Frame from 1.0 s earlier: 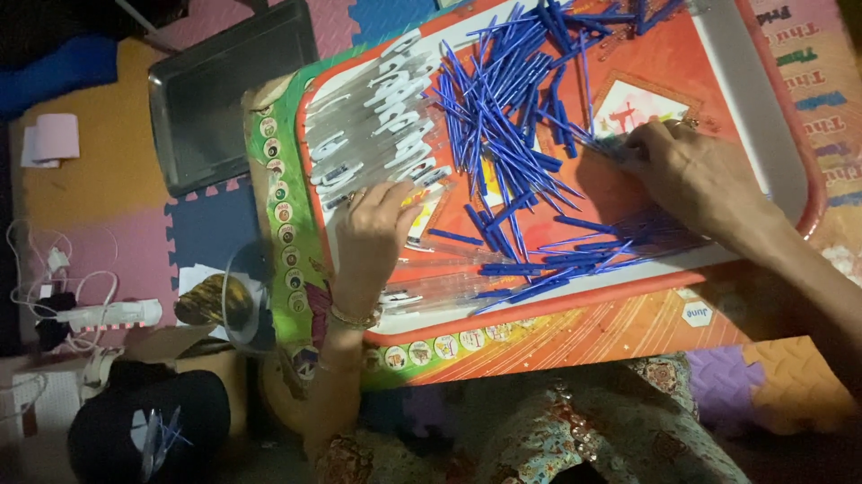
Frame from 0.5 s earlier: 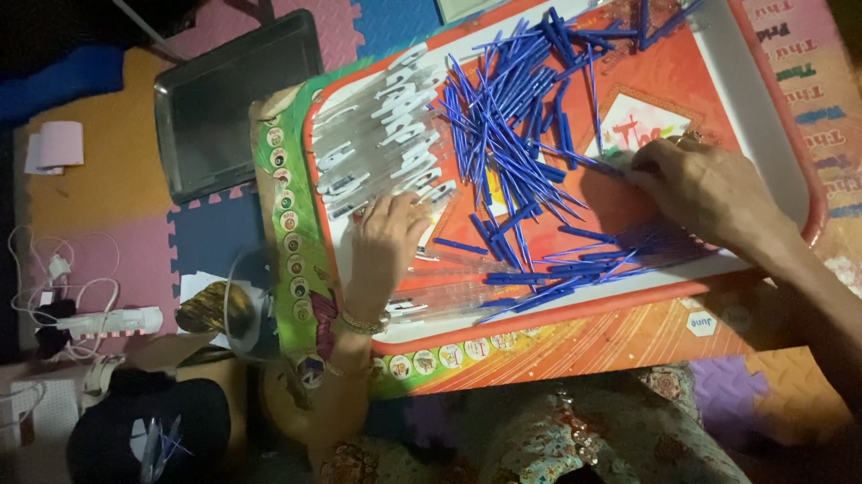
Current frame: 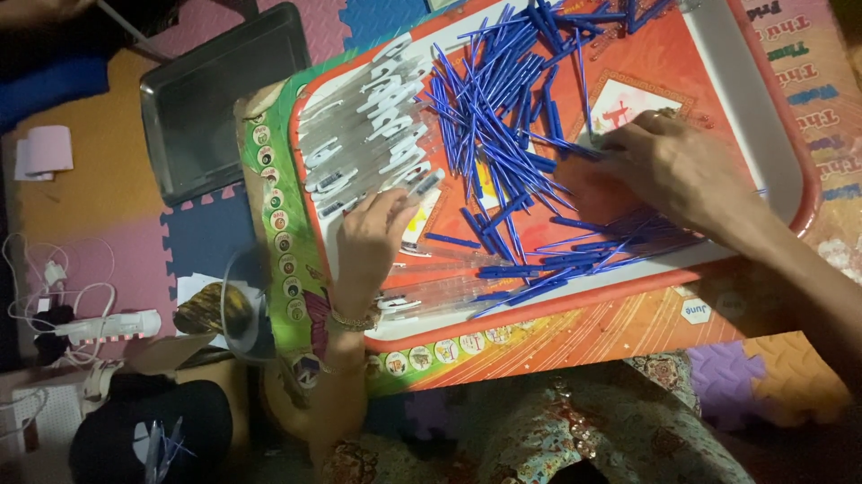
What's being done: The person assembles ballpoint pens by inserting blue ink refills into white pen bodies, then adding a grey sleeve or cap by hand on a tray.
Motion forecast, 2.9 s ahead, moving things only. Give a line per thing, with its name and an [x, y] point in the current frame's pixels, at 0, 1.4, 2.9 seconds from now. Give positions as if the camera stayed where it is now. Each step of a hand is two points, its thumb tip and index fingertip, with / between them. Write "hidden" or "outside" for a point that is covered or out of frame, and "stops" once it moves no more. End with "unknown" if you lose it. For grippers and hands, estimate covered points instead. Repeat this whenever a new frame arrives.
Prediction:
left hand: [411, 203]/[407, 196] [402, 202]/[397, 184] [482, 191]/[500, 184]
right hand: [599, 158]/[605, 148] outside/[536, 472] [588, 184]/[583, 169]

